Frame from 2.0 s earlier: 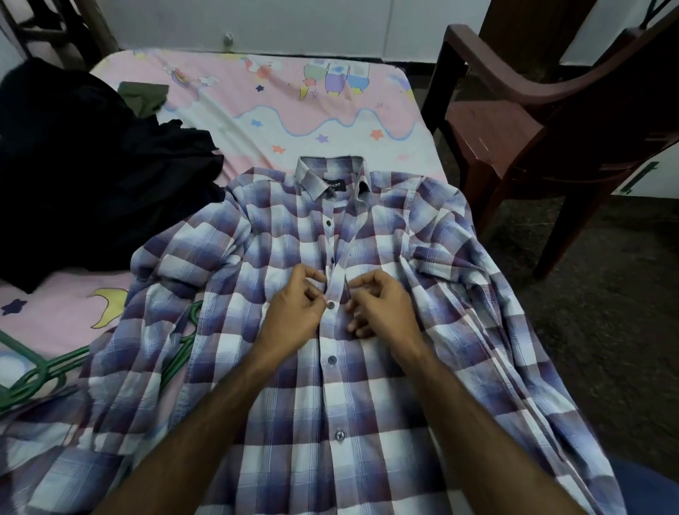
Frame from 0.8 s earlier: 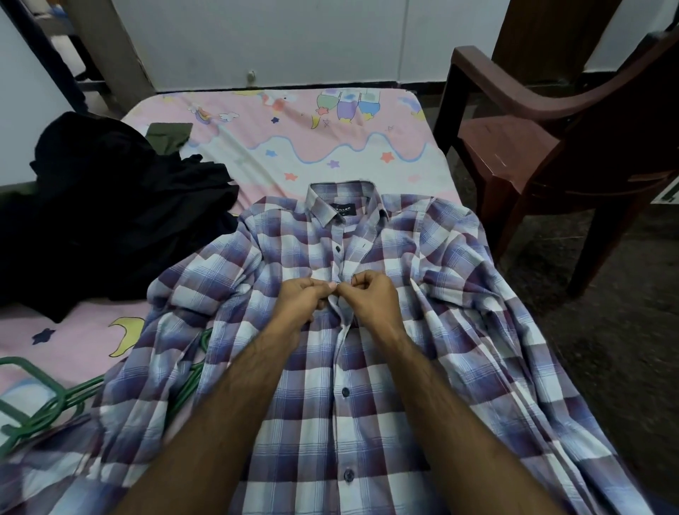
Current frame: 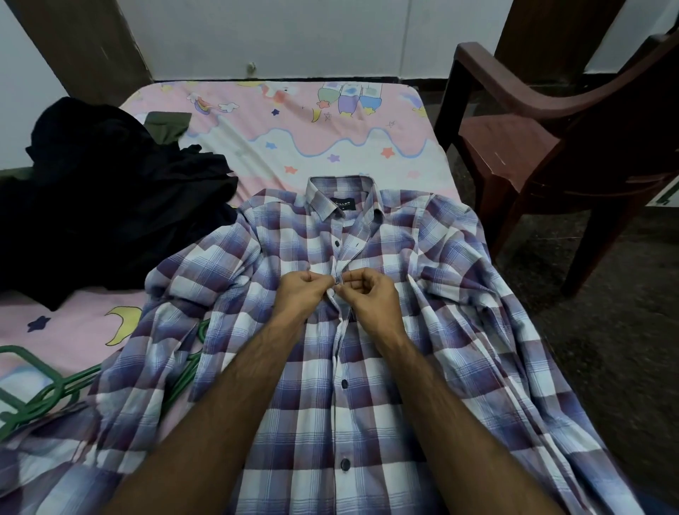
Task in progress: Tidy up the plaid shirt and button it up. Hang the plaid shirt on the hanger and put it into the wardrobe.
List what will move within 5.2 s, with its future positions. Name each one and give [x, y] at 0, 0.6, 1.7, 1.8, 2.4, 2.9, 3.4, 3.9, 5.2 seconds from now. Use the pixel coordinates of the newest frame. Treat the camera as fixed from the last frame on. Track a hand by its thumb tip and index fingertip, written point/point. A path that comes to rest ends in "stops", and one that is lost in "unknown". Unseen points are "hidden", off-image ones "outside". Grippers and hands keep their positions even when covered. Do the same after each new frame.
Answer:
purple plaid shirt: [342, 372] [342, 371] [342, 380] [337, 382] [329, 404] [327, 406] [330, 392] [325, 423] [333, 334]
green plastic hanger: hidden hidden hidden hidden outside outside outside [150, 246] [400, 120]
left hand: [332, 281]/[330, 287] [326, 285]/[328, 286] [330, 310]/[326, 298] [302, 329]/[301, 320] outside outside outside outside [345, 223]/[343, 215]
right hand: [338, 287]/[343, 281] [333, 287]/[334, 277] [346, 303]/[346, 282] [341, 323]/[337, 293] outside/[41, 490] [90, 494]/[71, 456] [75, 487]/[37, 436] [312, 236]/[290, 259] [464, 137]/[456, 135]

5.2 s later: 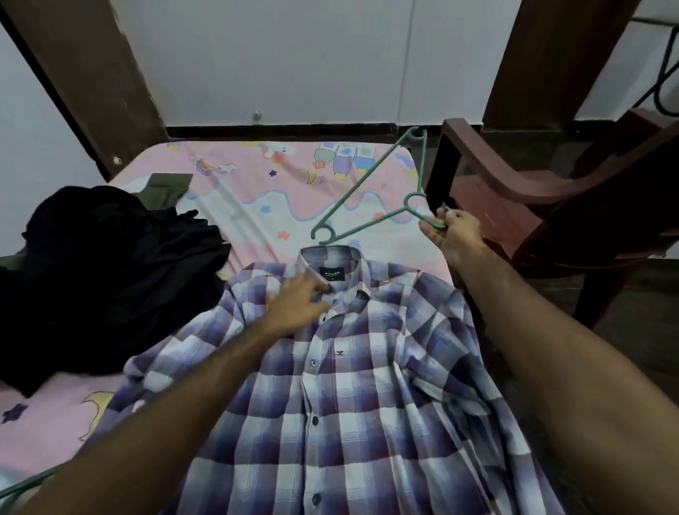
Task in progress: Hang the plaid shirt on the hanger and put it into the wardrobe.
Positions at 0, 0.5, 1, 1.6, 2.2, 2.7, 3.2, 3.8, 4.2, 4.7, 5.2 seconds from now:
purple plaid shirt: [318, 414] [326, 406] [336, 406] [342, 412] [326, 411] [328, 401] [329, 411] stops
green plastic hanger: [387, 196] [335, 177] [340, 237] [365, 238] [365, 257] [349, 239] [346, 258] stops
left hand: [331, 303]/[330, 291] [359, 255]/[368, 256] [352, 284]/[361, 281] [299, 274]/[297, 279] [251, 260]/[259, 259] [307, 237]/[299, 225] [325, 316]/[330, 308] [323, 319]/[330, 312] [332, 316]/[330, 313] stops
right hand: [449, 215]/[441, 214] [403, 147]/[389, 150] [343, 185]/[342, 200] [368, 173]/[368, 189] [372, 201]/[375, 212] [361, 199]/[358, 194] [336, 310]/[351, 311] [338, 315]/[341, 304] [350, 312]/[353, 318] [333, 317]/[340, 316] [329, 323]/[338, 320]

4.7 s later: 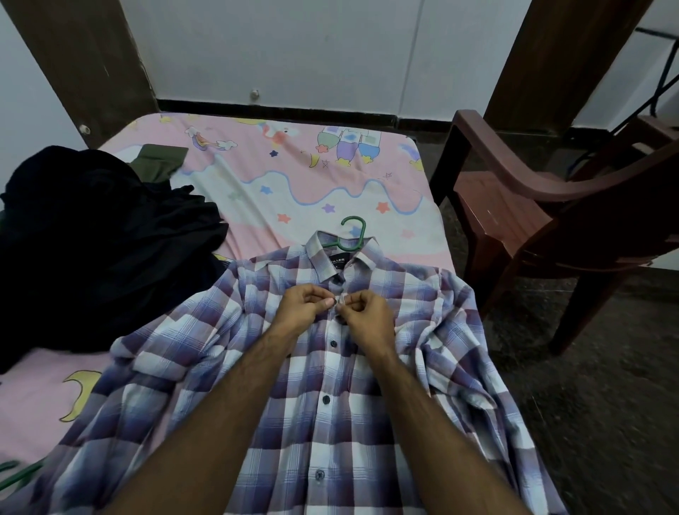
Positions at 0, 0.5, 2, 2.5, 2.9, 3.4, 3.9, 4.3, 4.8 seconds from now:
left hand: [332, 303]/[332, 299] [331, 307]/[333, 303] [338, 301]/[331, 297] [320, 284]/[328, 264] [337, 270]/[334, 268] [331, 275]/[333, 276] [329, 281]/[330, 280] [328, 286]/[331, 284] [334, 292]/[337, 293]
right hand: [335, 305]/[342, 304] [331, 311]/[341, 308] [351, 273]/[357, 275] [353, 278]/[357, 291] [360, 285]/[358, 292] [359, 289]/[355, 292] [345, 290]/[346, 296] [335, 286]/[341, 289] [335, 291]/[344, 291]

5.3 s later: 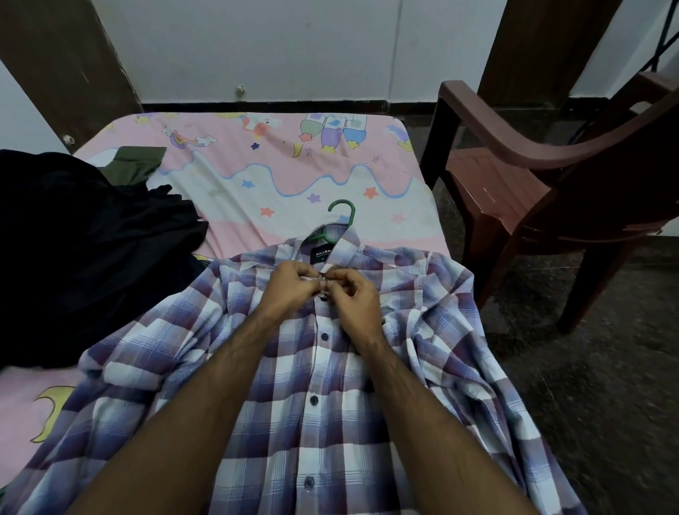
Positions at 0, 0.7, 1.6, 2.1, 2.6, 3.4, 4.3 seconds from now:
purple plaid shirt: [314, 401] [313, 401] [305, 363] hidden hidden hidden hidden
green plastic hanger: [334, 231] [334, 231] [313, 149] hidden hidden hidden hidden
left hand: [325, 283]/[324, 282] [316, 274]/[320, 283] [293, 216]/[288, 203] unknown
right hand: [329, 284]/[326, 278] [325, 280]/[328, 279] [328, 140]/[326, 142] unknown

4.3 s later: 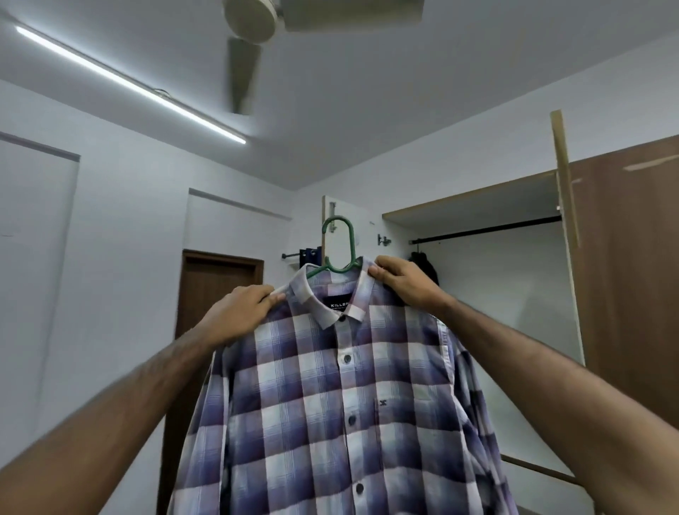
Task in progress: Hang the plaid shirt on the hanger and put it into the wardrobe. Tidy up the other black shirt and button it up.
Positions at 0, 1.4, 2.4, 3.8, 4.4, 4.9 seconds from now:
purple plaid shirt: [345, 409] [433, 326] [426, 297] [422, 313] [426, 313] hidden
green plastic hanger: [339, 263] [429, 271] [432, 260] [423, 253] [423, 253] hidden
left hand: [282, 292]/[268, 314] [405, 280]/[403, 286] [418, 263]/[417, 265] [419, 291]/[407, 278] [373, 322]/[369, 305] [312, 386]/[303, 361]
right hand: [369, 269]/[385, 282] [442, 277]/[445, 276] [431, 270]/[437, 263] [431, 321]/[429, 315] [374, 325]/[377, 308] [317, 383]/[311, 355]

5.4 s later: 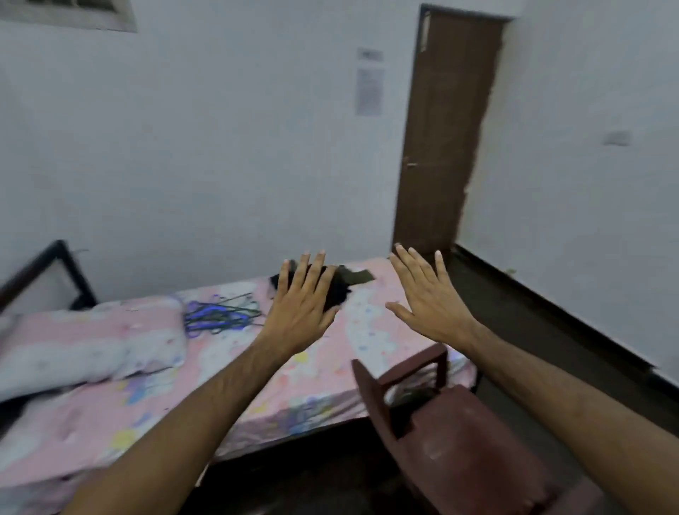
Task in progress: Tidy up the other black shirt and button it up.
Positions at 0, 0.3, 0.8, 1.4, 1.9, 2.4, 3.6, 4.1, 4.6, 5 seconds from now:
black shirt: [331, 289] [331, 289] [331, 289] [331, 289] [309, 293] [282, 291] [309, 316] [333, 292] [318, 312] [314, 319]
left hand: [335, 307]/[326, 270] [234, 292]/[227, 266] [258, 264]/[256, 249] [302, 260]/[305, 252] [311, 275]/[311, 270] [275, 300]/[282, 296] [298, 268]/[301, 272] [293, 203]/[300, 204] [286, 216]/[281, 214] [289, 221]/[293, 239]
right hand: [388, 303]/[398, 262] [283, 297]/[293, 268] [293, 275]/[302, 261] [325, 276]/[334, 268] [295, 301]/[305, 290] [291, 287]/[290, 289] [297, 278]/[302, 275] [294, 230]/[300, 227] [284, 256]/[282, 244] [278, 258]/[289, 254]

